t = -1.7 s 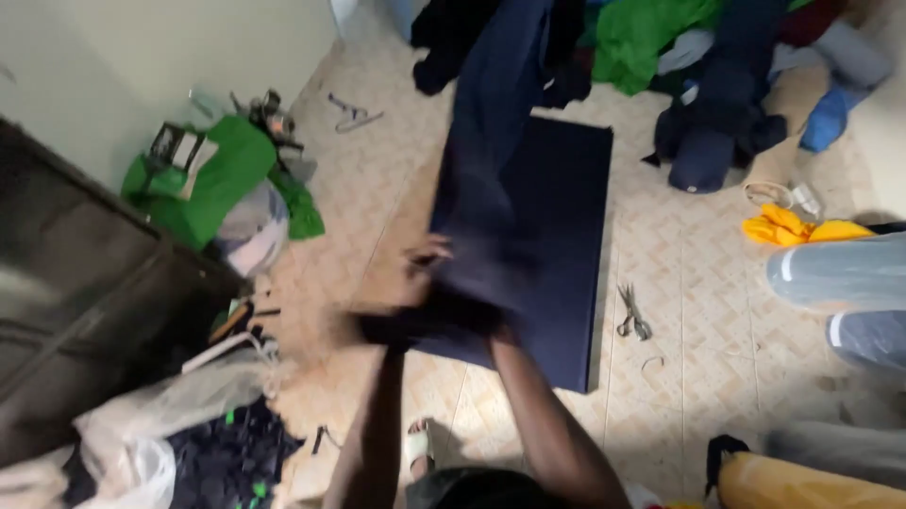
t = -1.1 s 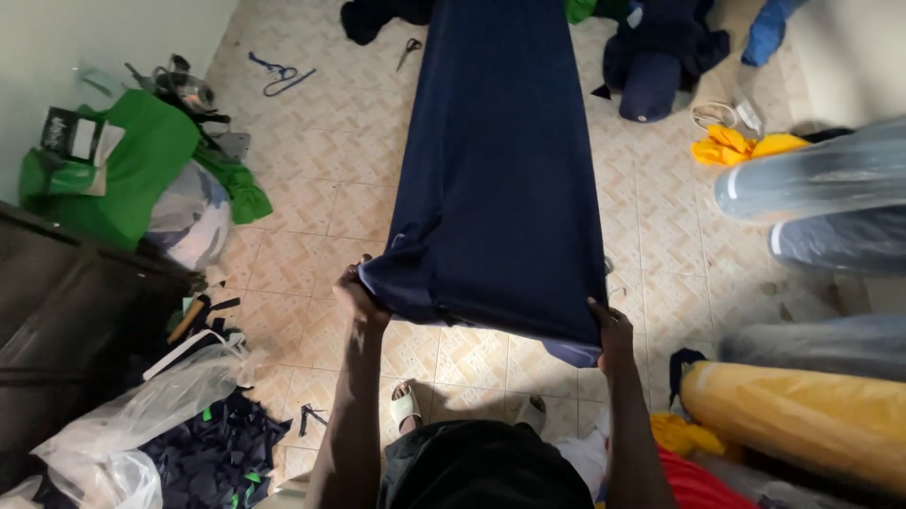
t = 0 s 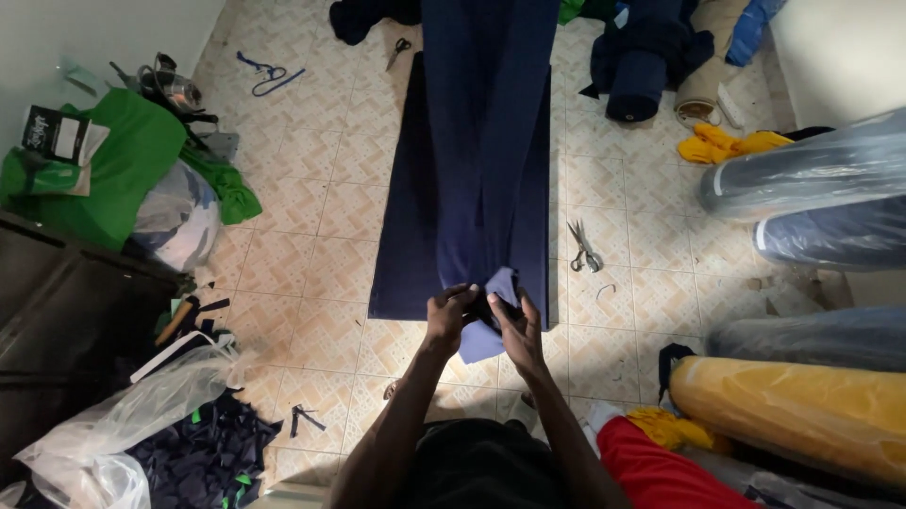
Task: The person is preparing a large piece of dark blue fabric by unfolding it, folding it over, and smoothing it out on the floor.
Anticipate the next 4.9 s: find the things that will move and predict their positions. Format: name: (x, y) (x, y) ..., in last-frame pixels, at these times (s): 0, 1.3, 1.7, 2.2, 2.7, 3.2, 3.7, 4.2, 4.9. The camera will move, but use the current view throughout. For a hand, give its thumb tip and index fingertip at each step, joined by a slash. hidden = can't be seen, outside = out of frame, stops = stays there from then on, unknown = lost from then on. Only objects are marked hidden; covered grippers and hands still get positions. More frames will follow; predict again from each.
large dark blue fabric sheet: (486, 148) (531, 150) (518, 158) (442, 143) (490, 119) (519, 114) (494, 136) (479, 174) (481, 162)
left hand: (481, 287)/(476, 287) (441, 222)/(437, 230) (332, 274)/(338, 294) (340, 260)/(356, 240) (486, 313)/(495, 304) (527, 321)/(513, 307) (405, 242)/(455, 244) (256, 255)/(275, 261) (492, 356)/(494, 344)
right hand: (484, 298)/(494, 291) (645, 303)/(642, 300) (654, 342)/(650, 314) (539, 324)/(531, 310) (450, 354)/(464, 347) (517, 254)/(517, 268) (546, 298)/(548, 284) (688, 297)/(698, 301) (468, 264)/(489, 268)

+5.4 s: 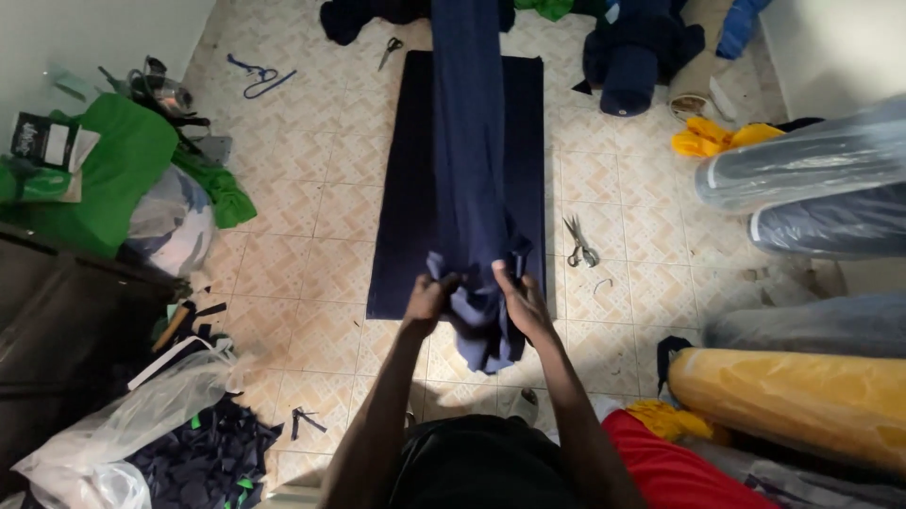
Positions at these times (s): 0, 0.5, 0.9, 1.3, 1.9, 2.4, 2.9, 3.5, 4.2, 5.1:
large dark blue fabric sheet: (471, 163) (483, 158) (481, 156) (476, 156) (480, 172) (495, 190) (485, 182) (488, 182) (486, 178) (496, 185)
left hand: (475, 276)/(468, 283) (460, 279)/(460, 277) (440, 285)/(435, 277) (432, 271)/(426, 267) (427, 283)/(415, 281) (313, 271)/(306, 272) (358, 275)/(350, 278) (503, 299)/(498, 295) (503, 292)/(505, 294) (477, 282)/(474, 288)
right hand: (492, 269)/(494, 288) (525, 296)/(526, 281) (540, 280)/(537, 281) (544, 274)/(538, 283) (565, 284)/(563, 282) (686, 308)/(693, 302) (642, 308)/(637, 308) (511, 315)/(514, 309) (493, 313)/(499, 311) (512, 315)/(514, 311)

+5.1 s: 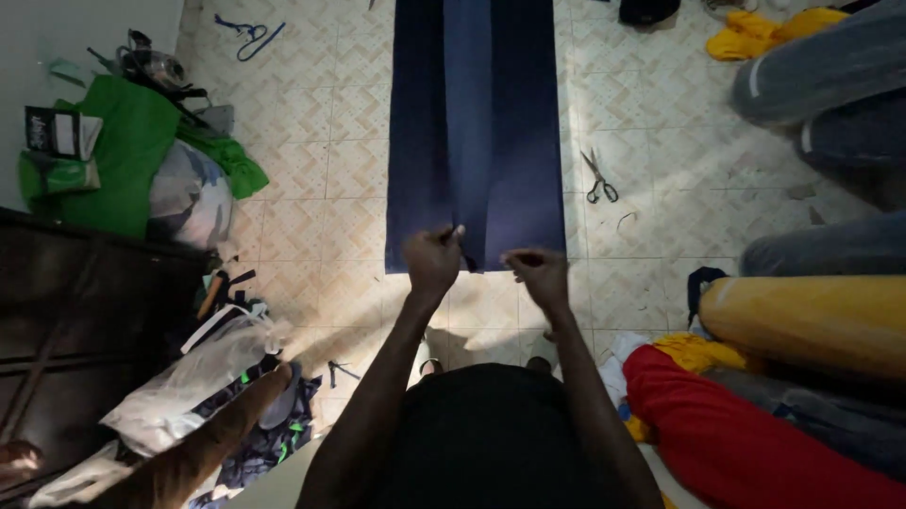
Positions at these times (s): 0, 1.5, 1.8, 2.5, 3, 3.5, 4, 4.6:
large dark blue fabric sheet: (470, 120) (323, 71) (331, 52) (459, 210) (465, 231) (463, 236) (466, 241) (468, 243)
right hand: (500, 260)/(503, 256) (488, 233)/(485, 234) (572, 192)/(570, 186) (551, 241)/(554, 239) (553, 251)/(557, 256) (552, 258)/(556, 264) stops

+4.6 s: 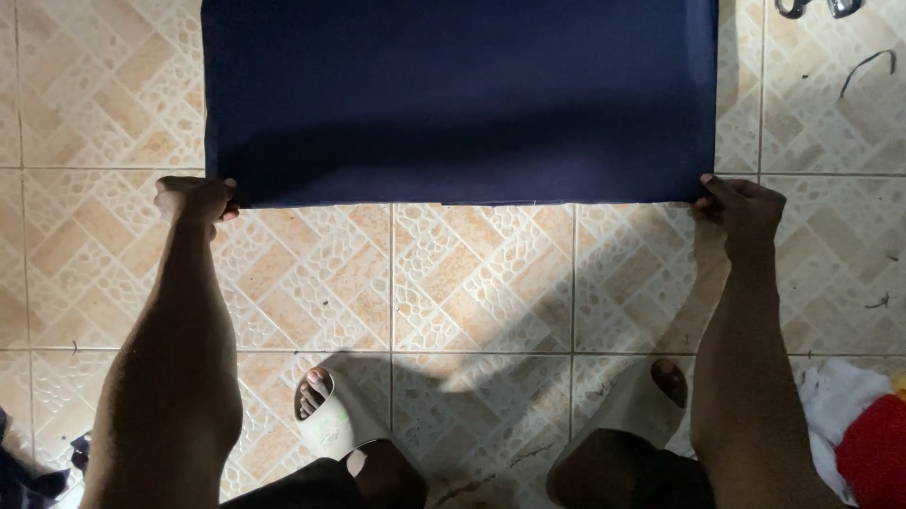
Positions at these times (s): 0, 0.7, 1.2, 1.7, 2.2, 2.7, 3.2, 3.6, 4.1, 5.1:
large dark blue fabric sheet: (460, 99) (467, 101) (470, 98) (479, 88) (469, 94) (478, 97) (494, 79) (494, 79) outside outside
left hand: (232, 181)/(210, 188) (232, 187)/(216, 188) (225, 186)/(217, 177) (446, 114)/(427, 81) (455, 125)/(429, 83) (453, 127)/(428, 85) (454, 125)/(428, 83) (462, 124)/(426, 85) (694, 120)/(703, 94) (699, 124)/(705, 95)
right hand: (701, 172)/(704, 191) (712, 173)/(712, 196) (717, 181)/(713, 191) (712, 184)/(715, 189) (714, 168)/(720, 171) (711, 174)/(715, 186) (733, 148)/(733, 148) (673, 124)/(671, 115) (718, 111)/(719, 106) outside

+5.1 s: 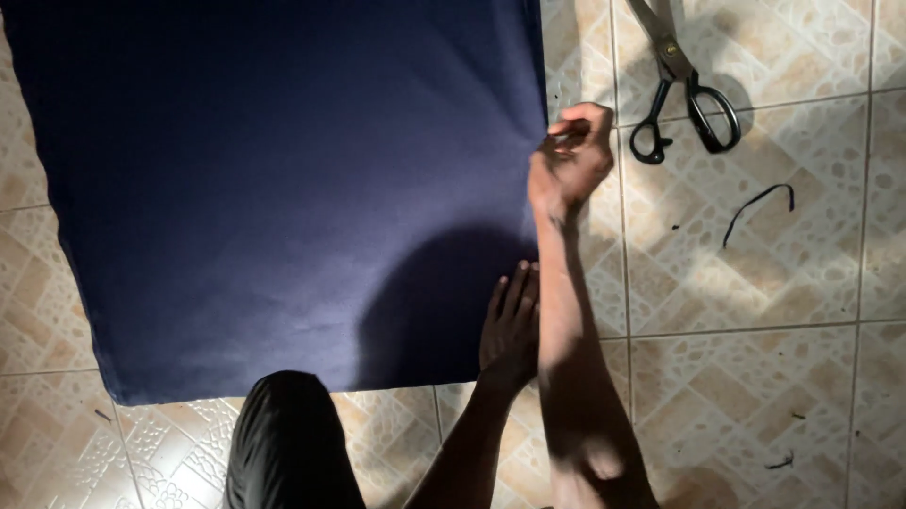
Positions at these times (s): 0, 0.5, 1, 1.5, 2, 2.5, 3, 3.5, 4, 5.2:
large dark blue fabric sheet: (290, 177) (288, 111) (283, 86) (281, 33) (272, 19) (273, 4) outside outside outside outside
left hand: (542, 312)/(547, 281) (551, 319)/(549, 281) (534, 210)/(522, 183) (533, 138)/(531, 111) (528, 137)/(527, 95) (525, 138)/(523, 95) (524, 96)/(524, 52) outside outside outside
right hand: (558, 138)/(567, 121) (583, 147)/(575, 128) (589, 143)/(582, 140) (543, 53)/(553, 31) outside outside outside outside outside outside

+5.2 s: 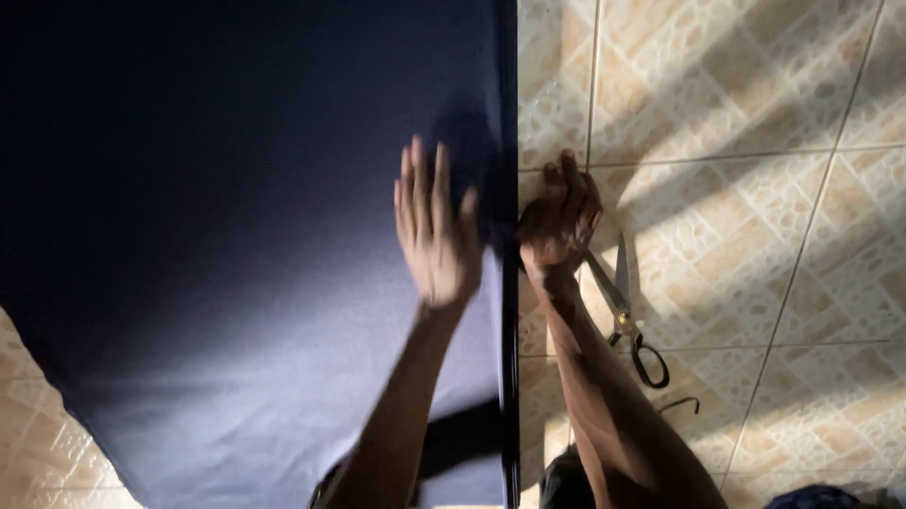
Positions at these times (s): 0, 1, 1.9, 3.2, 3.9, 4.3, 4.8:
large dark blue fabric sheet: (255, 219) (323, 498) hidden hidden hidden hidden hidden
left hand: (487, 190)/(449, 150) (550, 372)/(539, 342) (507, 505)/(494, 494) outside outside outside unknown
right hand: (545, 195)/(548, 163) (534, 395)/(546, 387) (542, 405)/(533, 408) outside outside outside unknown

